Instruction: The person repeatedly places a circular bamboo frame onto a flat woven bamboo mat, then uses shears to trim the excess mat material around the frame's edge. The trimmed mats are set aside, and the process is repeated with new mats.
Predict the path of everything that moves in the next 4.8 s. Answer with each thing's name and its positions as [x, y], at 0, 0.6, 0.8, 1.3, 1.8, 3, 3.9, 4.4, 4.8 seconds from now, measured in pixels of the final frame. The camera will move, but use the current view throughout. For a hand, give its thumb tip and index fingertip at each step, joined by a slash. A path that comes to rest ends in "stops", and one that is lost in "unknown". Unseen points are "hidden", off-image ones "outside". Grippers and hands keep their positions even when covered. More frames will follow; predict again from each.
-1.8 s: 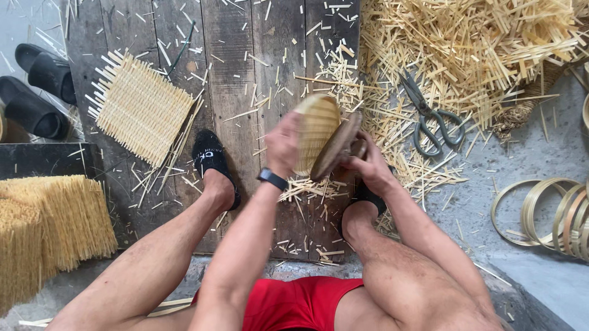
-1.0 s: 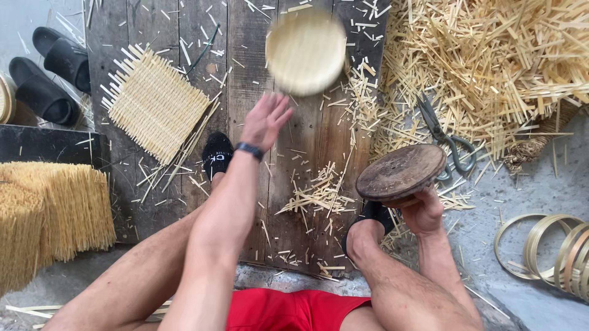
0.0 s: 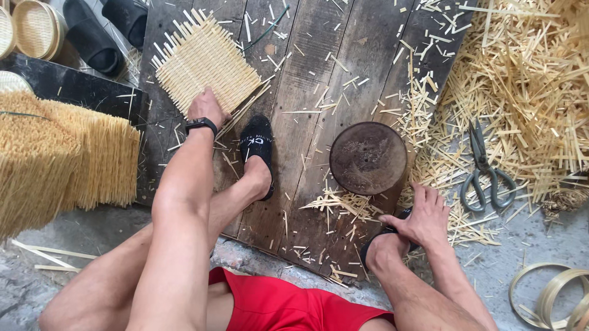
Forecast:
woven bamboo mat: [208, 74] [228, 32] [373, 158] [370, 164] [371, 175] stops
circular bamboo frame: hidden hidden hidden hidden hidden outside [391, 261] [410, 192] [397, 194]
long bamboo strip: hidden [533, 140] [540, 154] stops
left hand: [230, 115]/[211, 94] [239, 74]/[236, 62] [339, 194]/[355, 183] [326, 153]/[321, 146] [289, 144]/[280, 130] [338, 148]/[337, 134] [384, 172]/[371, 216] [371, 119]/[371, 140] [377, 122]/[359, 137]
right hand: [388, 210]/[413, 185] [457, 173]/[458, 166] [420, 171]/[407, 169] [392, 181]/[397, 177] [498, 247]/[533, 263] [584, 315]/[575, 316] [368, 208]/[381, 210] [515, 175]/[488, 195] [477, 167]/[465, 197]

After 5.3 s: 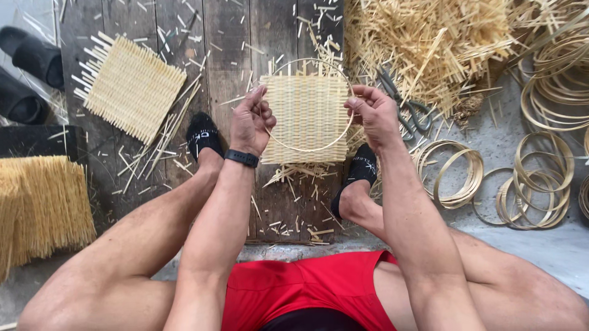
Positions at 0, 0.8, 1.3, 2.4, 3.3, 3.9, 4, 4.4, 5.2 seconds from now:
woven bamboo mat: [305, 118] [305, 118] [305, 118] [316, 109] [325, 99] [309, 112] [312, 110] [310, 115] [310, 123]
circular bamboo frame: [306, 105] [303, 122] [305, 125] [312, 125] [321, 103] [305, 124] [308, 123] [305, 125] [308, 129]
large metal shears: [401, 103] [401, 103] [401, 103] [401, 103] [401, 103] [393, 119] [392, 124] [373, 131] [359, 122]
left hand: [258, 92]/[264, 92] [268, 121]/[265, 115] [270, 124]/[268, 121] [305, 94]/[306, 93] [310, 116]/[303, 105] [326, 130]/[299, 97] [325, 133]/[308, 95] [322, 144]/[309, 102] [315, 155]/[324, 115]
right hand: [353, 97]/[351, 92] [336, 118]/[341, 112] [337, 121]/[342, 115] [295, 143]/[293, 124] [426, 114]/[427, 114] [390, 145]/[398, 134] [387, 150]/[393, 143] [367, 145]/[384, 131] [368, 128]/[381, 122]

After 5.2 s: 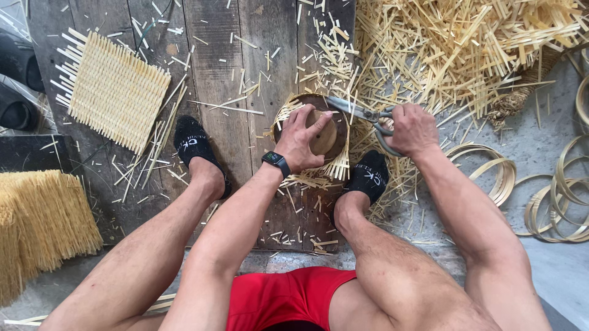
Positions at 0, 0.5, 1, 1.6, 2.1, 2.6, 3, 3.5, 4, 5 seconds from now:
round dark wooden mold: [312, 130] [310, 129] [307, 128] [308, 130] [308, 133] [311, 133] [312, 132] [310, 135] [307, 136] [303, 140]
woven bamboo mat: [312, 131] [310, 130] [307, 128] [308, 130] [308, 132] [311, 132] [312, 130] [310, 134] [307, 136] [303, 140]
circular bamboo frame: [312, 131] [310, 130] [307, 129] [308, 130] [308, 133] [311, 133] [311, 133] [310, 135] [307, 136] [303, 140]
large metal shears: [373, 116] [371, 114] [369, 117] [364, 114] [365, 115] [363, 117] [363, 115] [358, 115] [363, 118] [362, 120]
left hand: [320, 159]/[330, 114] [333, 151]/[306, 107] [331, 148]/[310, 104] [323, 155]/[316, 108] [327, 155]/[311, 108] [314, 162]/[326, 116] [325, 155]/[316, 108] [324, 156]/[316, 109] [319, 159]/[318, 110] [300, 168]/[331, 140]
right hand: [384, 123]/[399, 116] [380, 127]/[398, 117] [379, 132]/[399, 118] [380, 121]/[390, 116] [377, 125]/[393, 117] [372, 127]/[392, 114] [375, 130]/[392, 117] [377, 123]/[389, 117] [375, 124]/[388, 117] [381, 123]/[390, 127]

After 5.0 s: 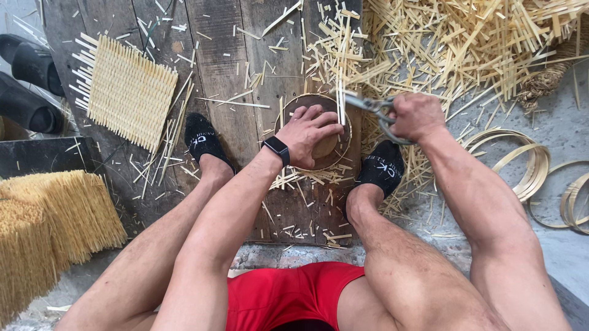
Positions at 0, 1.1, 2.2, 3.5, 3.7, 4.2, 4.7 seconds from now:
round dark wooden mold: [313, 131] [316, 138] [325, 138] [352, 132] [376, 128] [345, 111] [314, 106]
woven bamboo mat: [313, 131] [319, 138] [326, 140] [292, 127] [287, 146] hidden hidden
woven bamboo mat: [132, 95] [132, 95] [132, 95] [132, 95] [132, 95] [132, 95] [123, 83]
circular bamboo frame: [313, 131] [319, 138] [326, 140] [292, 127] [287, 146] hidden hidden
large metal shears: [375, 108] [428, 86] stops
left hand: [310, 161]/[342, 130] [308, 99]/[303, 95] [294, 131]/[288, 128] [272, 102]/[280, 104] [268, 135]/[266, 143] [306, 101]/[314, 107] [184, 100]/[158, 84]
right hand: [398, 109]/[408, 113] [397, 119]/[415, 103] [358, 131]/[362, 131] [370, 142]/[355, 122] [398, 139]/[380, 125] [381, 118]/[356, 103] [356, 131]/[350, 128]

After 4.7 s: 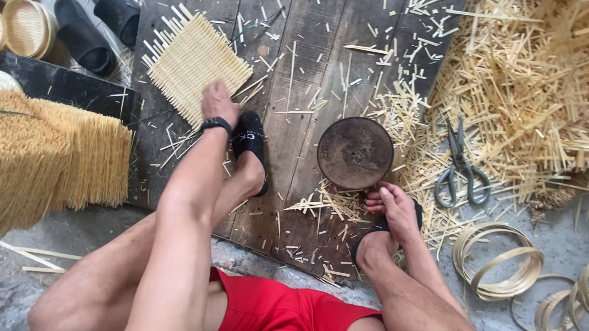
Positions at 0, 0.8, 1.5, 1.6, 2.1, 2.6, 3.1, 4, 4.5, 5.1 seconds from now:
woven bamboo mat: [200, 70] [259, 49] [354, 159] stops
circular bamboo frame: hidden hidden hidden hidden [521, 291] [539, 268] outside [415, 204] [390, 207] [400, 185]
left hand: [240, 103]/[225, 81] [252, 98]/[258, 81] [314, 155]/[308, 148] [311, 157]/[306, 150] [289, 128]/[270, 108] [334, 159]/[331, 140] [344, 161]/[341, 144] [378, 134]/[362, 156] [377, 145]/[371, 164] [350, 135]/[347, 160]
right hand: [383, 189]/[377, 184] [411, 177]/[399, 173] [378, 172]/[385, 168] [381, 177]/[390, 170] [491, 281]/[497, 280] [484, 277]/[489, 280] [562, 304]/[578, 320] [484, 168]/[477, 203] [457, 169]/[453, 200] [480, 165]/[463, 187]

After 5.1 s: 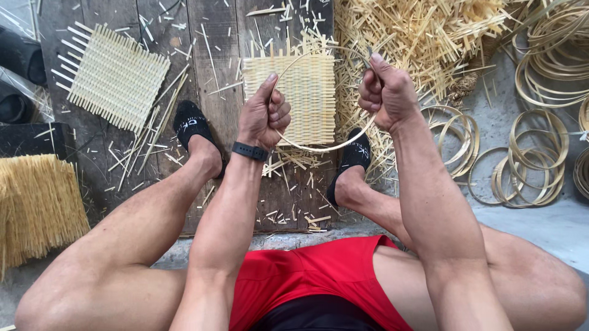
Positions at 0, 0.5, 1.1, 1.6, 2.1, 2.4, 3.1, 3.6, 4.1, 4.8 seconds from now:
woven bamboo mat: [289, 101] [289, 101] [289, 101] [289, 101] [290, 99] [303, 89] [295, 108] [300, 78] [295, 96] [301, 98]
circular bamboo frame: [324, 98] [294, 98] [293, 108] [293, 109] [293, 108] [301, 103] [297, 118] [299, 84] [293, 107] [299, 107]
large metal shears: [376, 76] [376, 76] [376, 76] [376, 76] [376, 76] [376, 76] [376, 76] [376, 76] [379, 91] [364, 130]
left hand: [268, 73]/[273, 95] [257, 91]/[252, 88] [257, 108]/[253, 104] [259, 110]/[253, 107] [270, 88]/[266, 81] [290, 76]/[291, 73] [290, 77]/[288, 83] [293, 89]/[285, 64] [303, 137]/[304, 104] [325, 116]/[287, 86]
right hand: [373, 53]/[370, 78] [332, 89]/[335, 86] [327, 100]/[329, 98] [327, 102]/[330, 99] [305, 126]/[302, 93] [280, 145]/[276, 109] [305, 78]/[309, 95] [424, 83]/[438, 89] [377, 120]/[395, 104] [356, 148]/[380, 137]

